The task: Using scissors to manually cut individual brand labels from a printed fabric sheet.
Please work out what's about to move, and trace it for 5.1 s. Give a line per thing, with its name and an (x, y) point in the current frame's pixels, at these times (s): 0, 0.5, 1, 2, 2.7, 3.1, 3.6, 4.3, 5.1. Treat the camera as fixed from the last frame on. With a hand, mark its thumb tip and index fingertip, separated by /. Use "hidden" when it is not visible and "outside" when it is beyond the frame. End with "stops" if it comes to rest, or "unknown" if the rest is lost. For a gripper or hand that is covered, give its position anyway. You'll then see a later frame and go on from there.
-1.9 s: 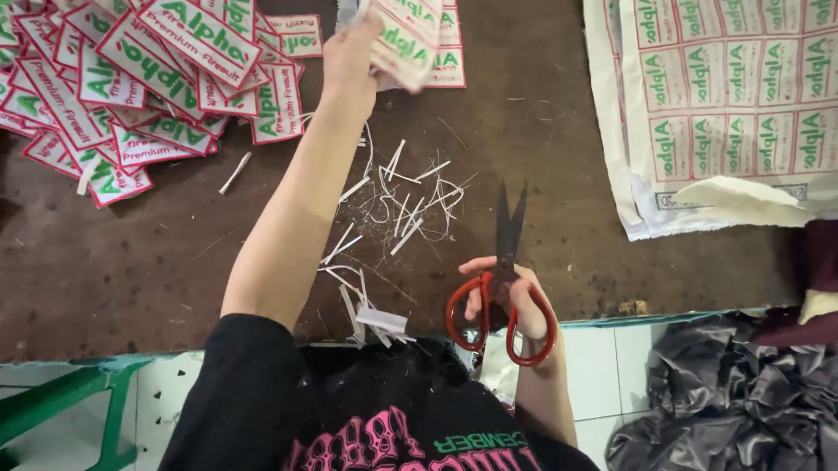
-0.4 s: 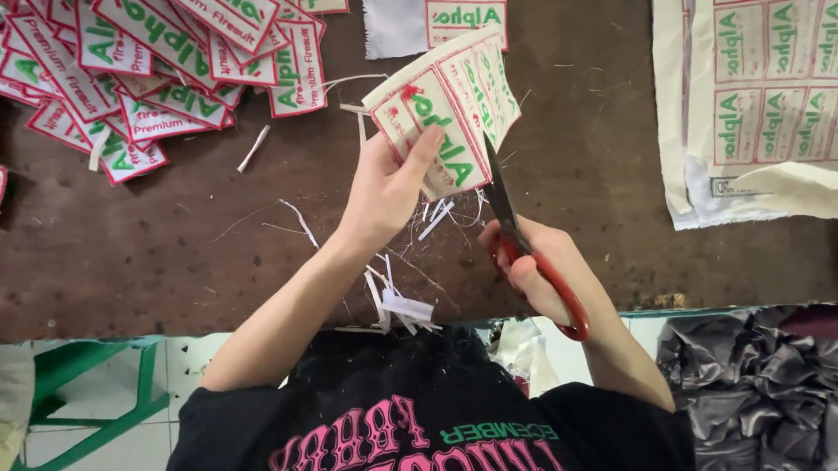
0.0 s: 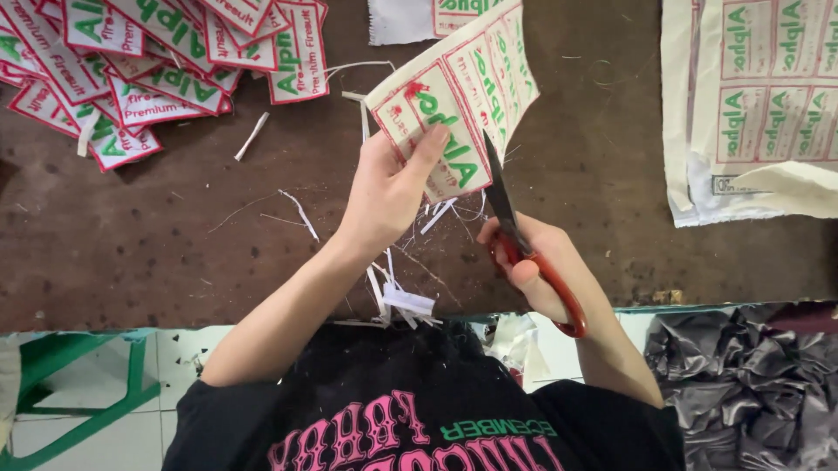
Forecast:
red-handled scissors: (515, 238) (514, 240) (511, 238) (504, 238) (500, 234) (499, 234) (501, 237) (490, 236) (491, 241)
fabric strip of Alpha labels: (456, 102) (464, 103) (458, 102) (429, 104) (440, 126) (449, 138) (450, 137) (457, 121) (426, 128)
left hand: (441, 128)/(463, 117) (441, 130)/(464, 115) (433, 130)/(455, 116) (413, 131)/(434, 113) (428, 143)/(449, 129) (445, 155)/(460, 137) (438, 155)/(451, 135) (428, 137)/(443, 115) (422, 132)/(424, 109)
right hand: (528, 273)/(485, 251) (544, 279)/(478, 250) (538, 279)/(473, 243) (534, 288)/(470, 242) (512, 267)/(476, 249) (505, 272)/(475, 258) (528, 288)/(467, 252) (487, 270)/(470, 258) (476, 261)/(469, 254)

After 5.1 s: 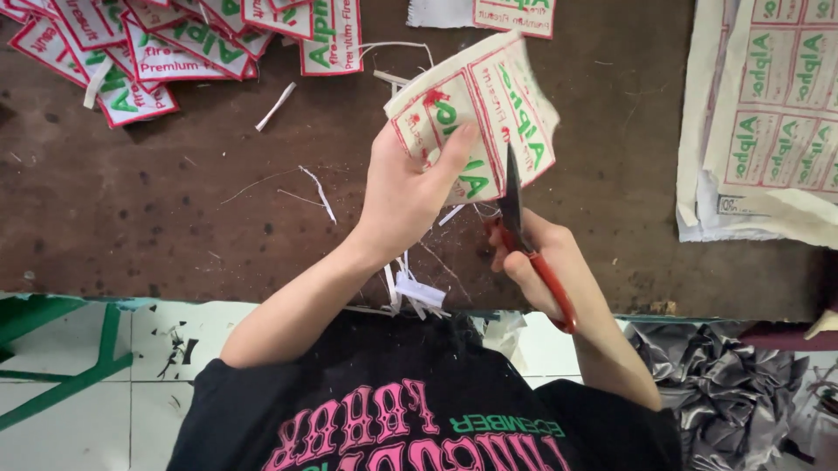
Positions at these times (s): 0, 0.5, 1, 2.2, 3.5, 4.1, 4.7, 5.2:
red-handled scissors: (517, 238) (517, 237) (519, 235) (516, 239) (523, 221) stops
fabric strip of Alpha labels: (478, 118) (474, 127) (464, 124) (484, 141) (540, 160) stops
left hand: (474, 121)/(478, 97) (470, 125)/(479, 105) (474, 133)/(484, 112) (482, 153)/(489, 136) (499, 188)/(510, 163) (503, 189)/(514, 170) (506, 180)/(515, 164) (504, 185)/(511, 170)
right hand: (506, 257)/(489, 248) (538, 267)/(487, 255) (531, 263)/(487, 240) (534, 267)/(489, 261) (538, 245)/(497, 249) (536, 231)/(479, 204) (552, 246)/(473, 234) (530, 235)/(484, 242)

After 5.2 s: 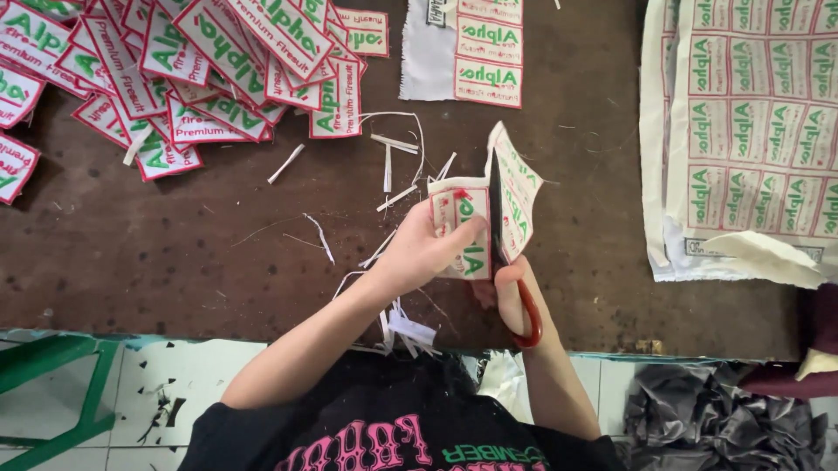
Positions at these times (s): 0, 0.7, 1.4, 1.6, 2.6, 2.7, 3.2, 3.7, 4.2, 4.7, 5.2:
red-handled scissors: (499, 255) (507, 259) (545, 280) (530, 283) (511, 285) (506, 280) (496, 272) (488, 268) (476, 265) (534, 231) (518, 258)
fabric strip of Alpha labels: (511, 199) (515, 195) (491, 192) stops
Alpha label with red thread blotch: hidden hidden (435, 253) (418, 248) (420, 254) (417, 252) (421, 256) (423, 265) (412, 270) (471, 230) (461, 245)
left hand: (482, 225)/(488, 213) (490, 205)/(483, 199) (442, 238)/(443, 231) (430, 230)/(429, 231) (438, 232)/(437, 244) (440, 232)/(439, 244) (439, 231)/(440, 242) (444, 228)/(431, 254) (435, 235)/(419, 260) (448, 247)/(489, 269) (444, 222)/(446, 234)
right hand: (506, 267)/(468, 278) (526, 281)/(463, 233) (536, 296)/(498, 295) (546, 328)/(508, 303) (528, 325)/(511, 316) (521, 323)/(508, 317) (508, 315)/(500, 306) (497, 311)/(489, 299) (476, 306)/(479, 292) (486, 255)/(459, 246) (472, 272)/(453, 251)

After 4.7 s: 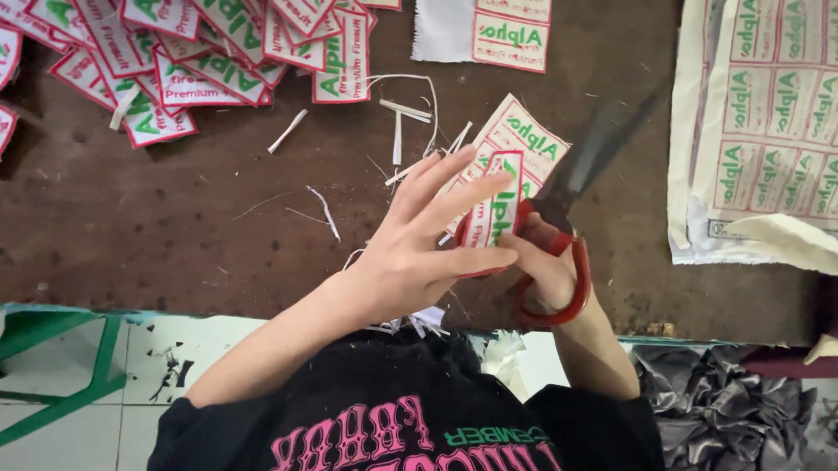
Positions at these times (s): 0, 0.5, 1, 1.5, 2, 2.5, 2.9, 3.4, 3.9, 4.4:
red-handled scissors: (557, 212) (541, 242) (572, 286) (582, 310) (550, 306) (524, 286) (530, 287) (524, 277) (519, 274) (517, 273)
fabric strip of Alpha labels: (515, 154) (515, 154) (515, 154) (543, 176) (573, 183) (534, 158) (546, 146) (552, 140) (533, 141) (548, 142)
Alpha label with red thread blotch: (490, 209) (479, 226) hidden hidden hidden hidden hidden hidden hidden hidden
left hand: (466, 229)/(510, 255) (462, 201)/(463, 214) (443, 161)/(423, 139) (499, 187)/(475, 181) (516, 165)/(507, 146) (502, 196)/(504, 166) (483, 180)/(500, 154) (487, 176)/(503, 149) (479, 176)/(500, 145) (477, 175)/(503, 148)
right hand: (503, 236)/(474, 225) (490, 256)/(470, 232) (554, 300)/(537, 303) (595, 336)/(541, 328) (577, 339)/(530, 339) (500, 318)/(513, 300) (558, 322)/(500, 309) (551, 313)/(495, 300) (550, 314)/(490, 299) (554, 322)/(490, 304)

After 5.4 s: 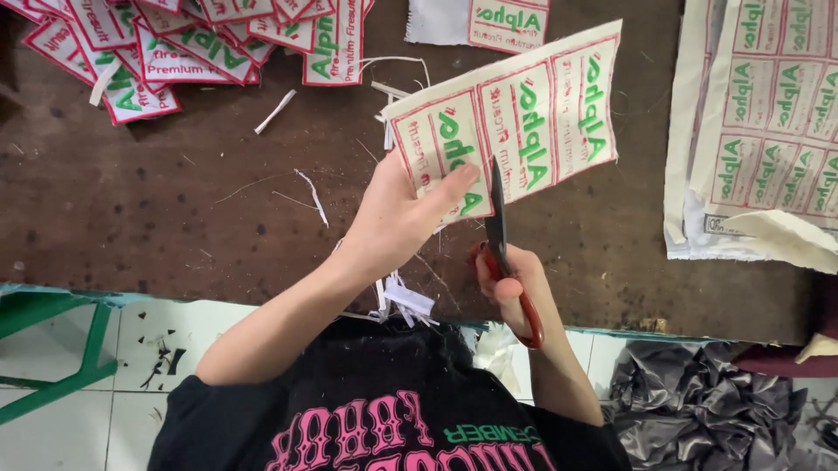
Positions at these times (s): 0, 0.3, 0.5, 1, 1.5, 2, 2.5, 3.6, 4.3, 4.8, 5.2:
red-handled scissors: (499, 256) (498, 252) (495, 253) (494, 256) (493, 250) (488, 251) (491, 248) (496, 242) (523, 210) (562, 182) (515, 240)
fabric strip of Alpha labels: (511, 131) (493, 122) (496, 120) (500, 129) (503, 138) (493, 152) (512, 166) (519, 170) (512, 194) stops
single Alpha fabric label: hidden hidden hidden hidden hidden hidden hidden hidden (431, 227) (458, 187) (404, 164)
left hand: (471, 166)/(485, 134) (474, 166)/(481, 136) (475, 170)/(486, 136) (474, 189)/(485, 151) (479, 189)/(484, 155) (473, 161)/(470, 148) (473, 178)/(476, 160) (480, 175)/(464, 185) (451, 224)/(449, 211) (475, 235)/(484, 197) (495, 229)/(494, 204)
right hand: (514, 295)/(485, 289) (519, 298)/(476, 281) (518, 298)/(477, 285) (519, 299)/(473, 292) (517, 292)/(475, 286) (502, 292)/(468, 282) (509, 284)/(472, 280) (518, 278)/(470, 272) (488, 222)/(477, 232) (507, 195)/(503, 213) (516, 280)/(474, 259)

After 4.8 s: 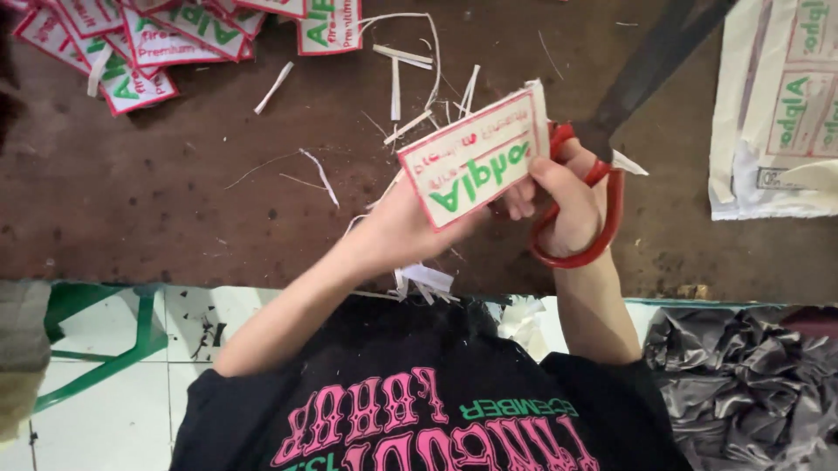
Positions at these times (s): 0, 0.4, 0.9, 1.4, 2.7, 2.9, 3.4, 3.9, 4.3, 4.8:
red-handled scissors: (592, 141) (538, 211) (532, 219) (529, 216) (515, 208) (516, 208) (511, 204) (506, 205) (503, 207) (539, 217)
single Alpha fabric label: (474, 154) (412, 134) (428, 136) (429, 143) (424, 153) (434, 164) (438, 183) (433, 178) (429, 181) (387, 130)
left hand: (493, 206)/(503, 164) (516, 200)/(514, 172) (509, 194)/(505, 176) (508, 192)/(501, 182) (512, 174)/(502, 189) (511, 182)/(500, 198) (506, 178)/(495, 204) (495, 177)/(477, 211) (478, 172)/(481, 194) (443, 140)/(469, 174)
right hand: (529, 159)/(525, 180) (539, 258)/(494, 232) (547, 269)/(501, 243) (545, 273)/(502, 242) (531, 252)/(495, 246) (540, 256)/(504, 252) (522, 243)/(452, 202) (528, 243)/(454, 186) (517, 243)/(476, 252) (514, 269)/(526, 239)

